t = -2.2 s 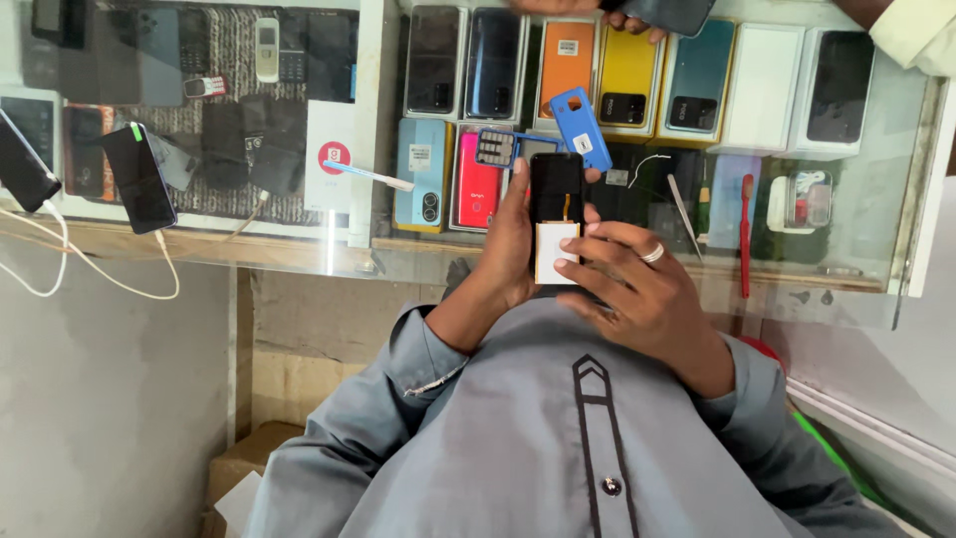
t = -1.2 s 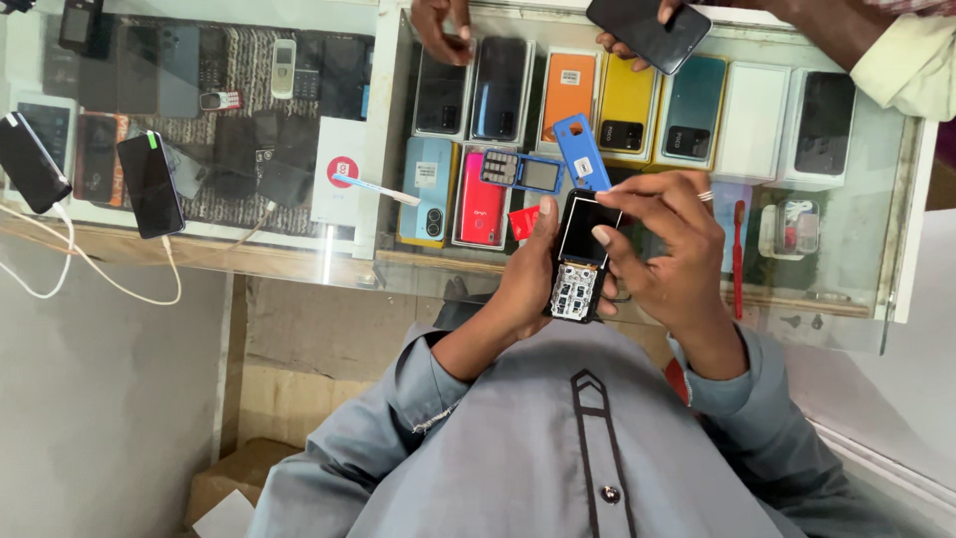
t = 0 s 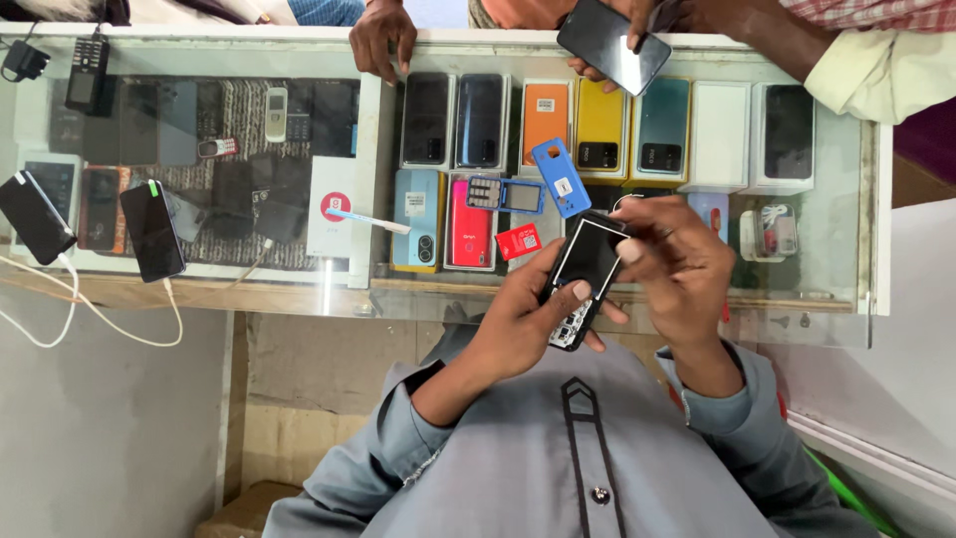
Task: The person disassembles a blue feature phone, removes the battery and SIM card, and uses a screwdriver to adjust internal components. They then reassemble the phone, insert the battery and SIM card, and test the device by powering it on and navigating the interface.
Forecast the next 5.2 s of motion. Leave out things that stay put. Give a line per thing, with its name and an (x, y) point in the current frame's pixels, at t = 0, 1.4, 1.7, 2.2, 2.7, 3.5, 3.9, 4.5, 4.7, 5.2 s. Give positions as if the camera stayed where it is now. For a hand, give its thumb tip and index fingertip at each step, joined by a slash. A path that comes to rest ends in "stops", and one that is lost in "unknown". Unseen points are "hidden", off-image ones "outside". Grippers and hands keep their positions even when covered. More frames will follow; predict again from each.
feature phone body: (583, 279) (441, 248) (434, 251) (446, 224) (529, 217) (537, 258) (543, 264) (507, 250) (525, 269) (526, 271)
blue front housing with keypad: (505, 194) (505, 194) (495, 193) (521, 242) (666, 213) (611, 325) (613, 318) (603, 332) (614, 332) (607, 335)
left hand: (589, 283)/(607, 242) (445, 242)/(453, 212) (451, 259)/(448, 231) (487, 240)/(478, 219) (584, 252)/(566, 200) (580, 341)/(590, 236) (593, 339)/(592, 253) (552, 324)/(556, 232) (579, 347)/(577, 249) (586, 341)/(574, 257)
right hand: (625, 236)/(627, 199) (554, 255)/(556, 228) (513, 223)/(507, 176) (550, 282)/(569, 198) (650, 224)/(650, 179) (602, 336)/(587, 357) (601, 307)/(585, 340) (610, 357)/(592, 369) (600, 358)/(585, 361) (609, 292)/(584, 336)

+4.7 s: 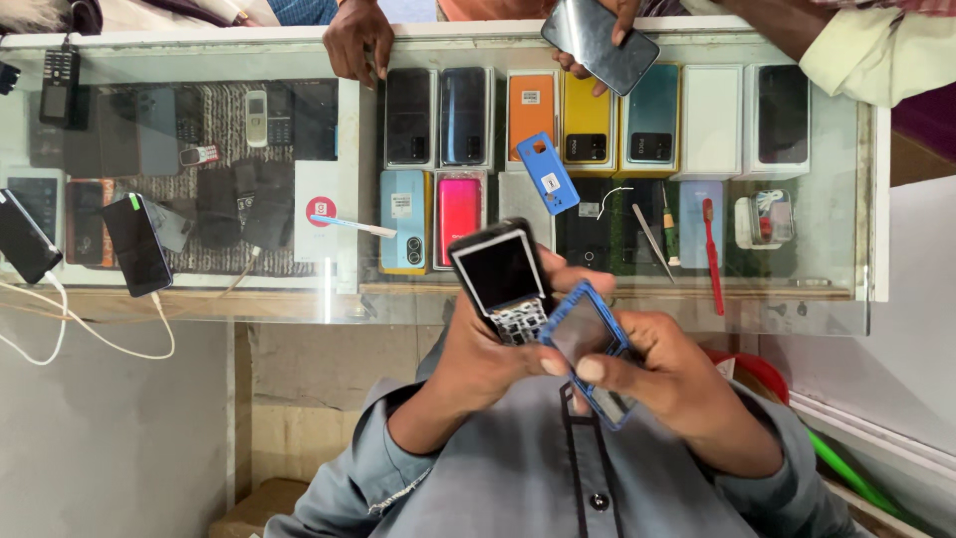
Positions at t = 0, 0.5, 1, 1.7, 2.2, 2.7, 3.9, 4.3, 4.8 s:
feature phone body: (505, 284) (508, 283) (494, 280) (498, 291) (523, 288) (548, 292) (516, 274) (487, 269) (508, 279)
blue front housing with keypad: (592, 354) (586, 354) (580, 342) (629, 436) (560, 245) (467, 122) (629, 229) (653, 278) (574, 388)
left hand: (562, 364)/(558, 259) (571, 353)/(557, 265) (563, 355)/(544, 262) (414, 263)/(517, 227) (448, 245)/(529, 206) (480, 248)/(548, 228) (435, 223)/(525, 190) (397, 231)/(488, 196) (423, 237)/(512, 195)
right hand: (588, 367)/(574, 369) (596, 297)/(572, 343) (603, 305)/(571, 324) (680, 451)/(627, 435) (600, 254)/(597, 223) (536, 151)/(521, 95) (678, 233)/(639, 215) (714, 288)/(632, 262) (649, 442)/(589, 361)

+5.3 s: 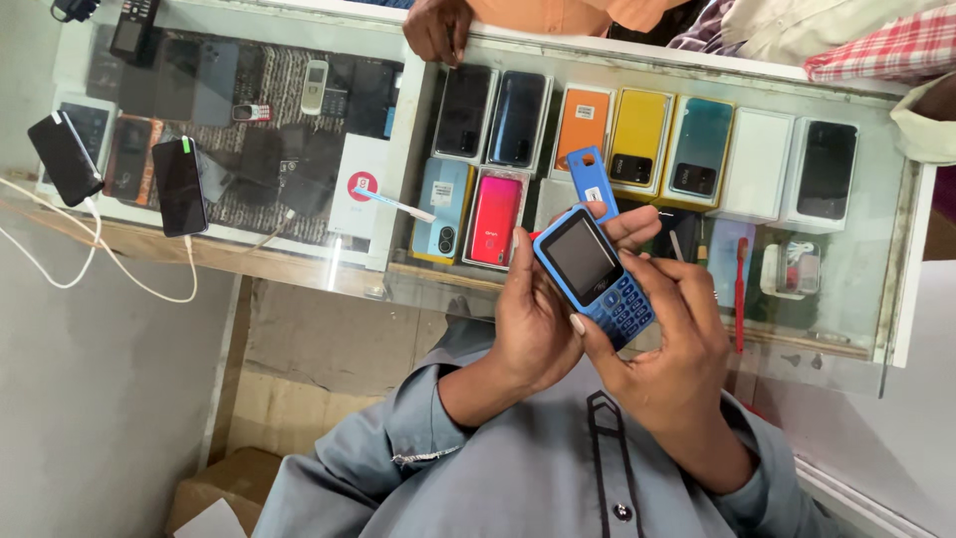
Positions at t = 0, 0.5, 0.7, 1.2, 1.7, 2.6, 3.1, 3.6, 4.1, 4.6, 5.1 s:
feature phone body: (593, 278) (593, 284) (588, 288) (598, 331) (601, 328) (556, 258) (548, 235) (605, 248) (590, 240) (569, 231) (459, 241)
blue front housing with keypad: (595, 278) (595, 284) (590, 288) (598, 336) (601, 332) (557, 259) (550, 235) (605, 250) (587, 239) (569, 231) hidden
left hand: (512, 224)/(610, 200) (509, 239)/(610, 212) (580, 265)/(617, 231) (608, 311)/(653, 298) (622, 320)/(657, 315) (553, 204)/(564, 174) (461, 189)/(505, 189) (540, 205)/(564, 209) (583, 252)/(590, 236) (519, 215)/(521, 208) (472, 216)/(475, 212)
right hand: (579, 316)/(629, 257) (578, 324)/(628, 268) (585, 339)/(628, 283) (638, 339)/(637, 321) (645, 329)/(647, 317) (612, 313)/(606, 291) (607, 281)/(628, 234) (595, 256)/(617, 239) (597, 246)/(618, 238) (610, 258)/(621, 242) (542, 272)/(540, 260)

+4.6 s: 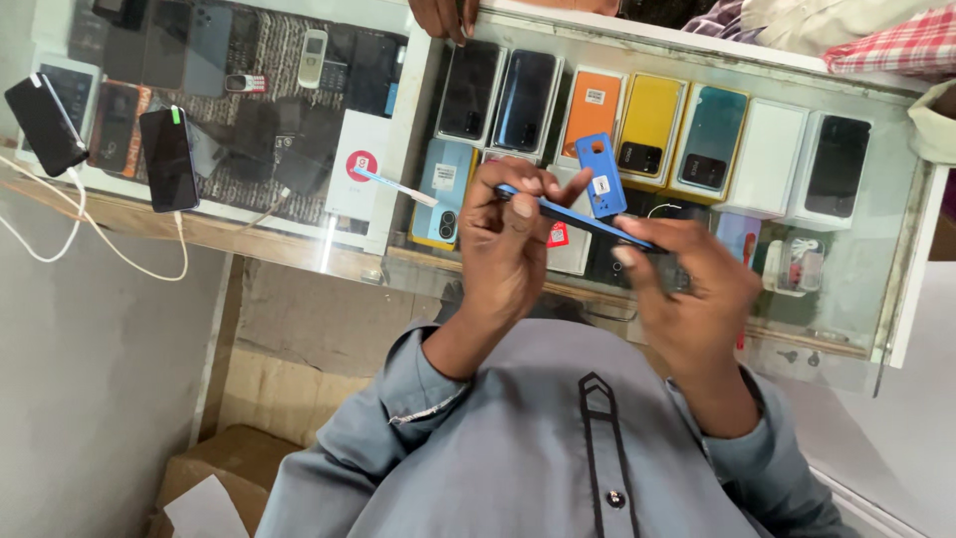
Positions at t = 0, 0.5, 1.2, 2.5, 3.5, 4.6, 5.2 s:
feature phone body: (577, 218) (458, 224) (476, 228) (590, 211) (567, 194) (596, 234) (579, 233)
blue front housing with keypad: (577, 218) hidden hidden hidden (567, 194) (596, 234) (579, 233)
red phone battery: (557, 235) (557, 235) (560, 219) (663, 105) hidden hidden hidden
left hand: (526, 199)/(527, 192) (473, 198)/(477, 194) (438, 184)/(496, 200) (559, 155)/(616, 183) (548, 180)/(564, 164) (732, 466)/(741, 463) (574, 257)/(565, 248)
right hand: (617, 247)/(630, 232) (542, 258)/(541, 246) (568, 246)/(573, 235) (584, 227)/(601, 195) (576, 242)/(587, 224) (611, 249)/(604, 247) (592, 251)/(584, 253)

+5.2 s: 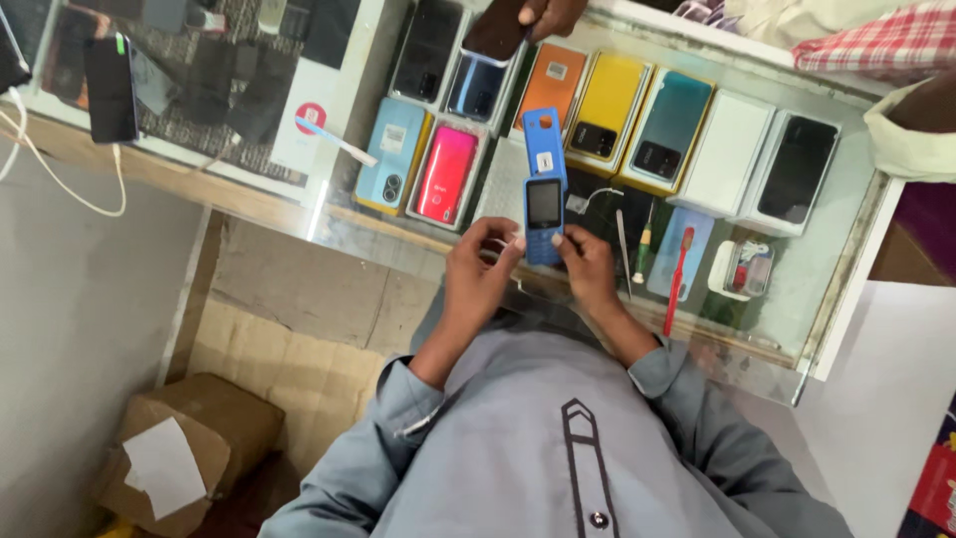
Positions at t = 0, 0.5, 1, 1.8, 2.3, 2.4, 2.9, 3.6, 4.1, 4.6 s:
feature phone body: (544, 220) (529, 219) (532, 215) (527, 232) (526, 237) (525, 238) (525, 239) (526, 231) (508, 209) (508, 202)
blue front housing with keypad: (544, 220) (529, 221) (532, 217) (525, 233) (525, 239) (525, 239) (525, 240) (526, 231) (508, 211) (508, 204)
left hand: (521, 240)/(514, 230) (524, 229)/(514, 229) (523, 222)/(522, 218) (517, 231)/(515, 237) (519, 236)/(518, 240) (519, 238)/(515, 241) (519, 236)/(514, 242) (520, 228)/(519, 234) (501, 217)/(493, 222) (501, 214)/(505, 205)
right hand: (554, 240)/(547, 241) (537, 236)/(537, 239) (543, 232)/(547, 236) (538, 200)/(543, 196) (541, 208)/(538, 199) (544, 208)/(539, 197) (544, 211)/(542, 200) (569, 197)/(570, 192) (556, 188)/(563, 179) (567, 212)/(574, 207)

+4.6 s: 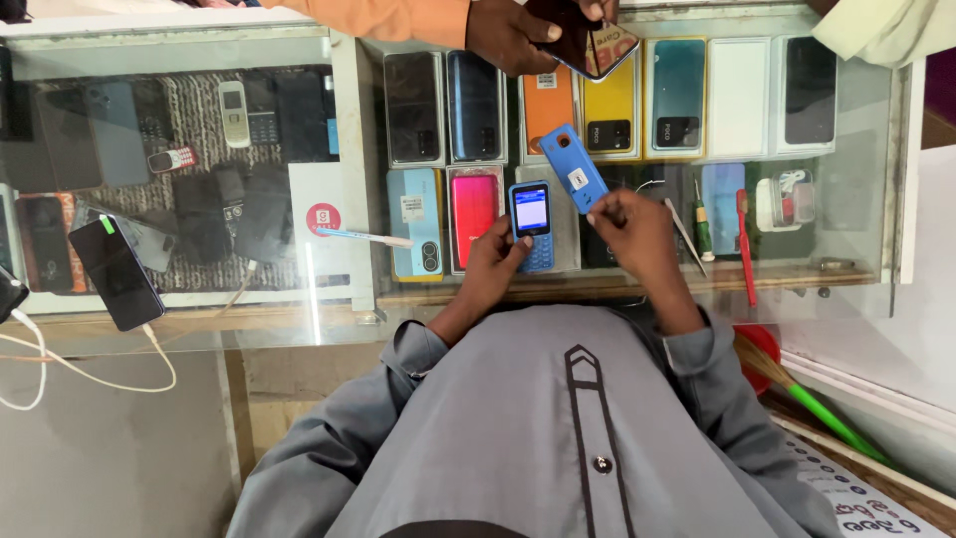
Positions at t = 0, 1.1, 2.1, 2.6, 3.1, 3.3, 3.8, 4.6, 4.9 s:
short white wire: (650, 184) (650, 184) (650, 184) (627, 188) hidden hidden hidden hidden hidden
metal tweezers: (686, 236) (686, 236) (686, 236) (686, 236) (686, 236) (686, 236) (678, 197) (725, 172) (704, 194)
small green screwdriver: (702, 227) (702, 227) (702, 227) (702, 227) (702, 227) (702, 227) (702, 227) (718, 191) (718, 209)
left hand: (529, 241)/(529, 230) (532, 244)/(526, 235) (525, 239)/(519, 227) (525, 238)/(521, 226) (518, 236)/(515, 225) (514, 236)/(513, 219) (518, 234)/(517, 219) (525, 236)/(520, 224) (524, 238)/(521, 216)
right hand: (593, 217)/(598, 210) (599, 244)/(603, 235) (617, 216)/(614, 208) (631, 182)/(631, 177) (736, 196)/(738, 185) (726, 202)/(730, 195) (661, 222)/(668, 217) (665, 210)/(666, 202) (638, 211)/(660, 176)

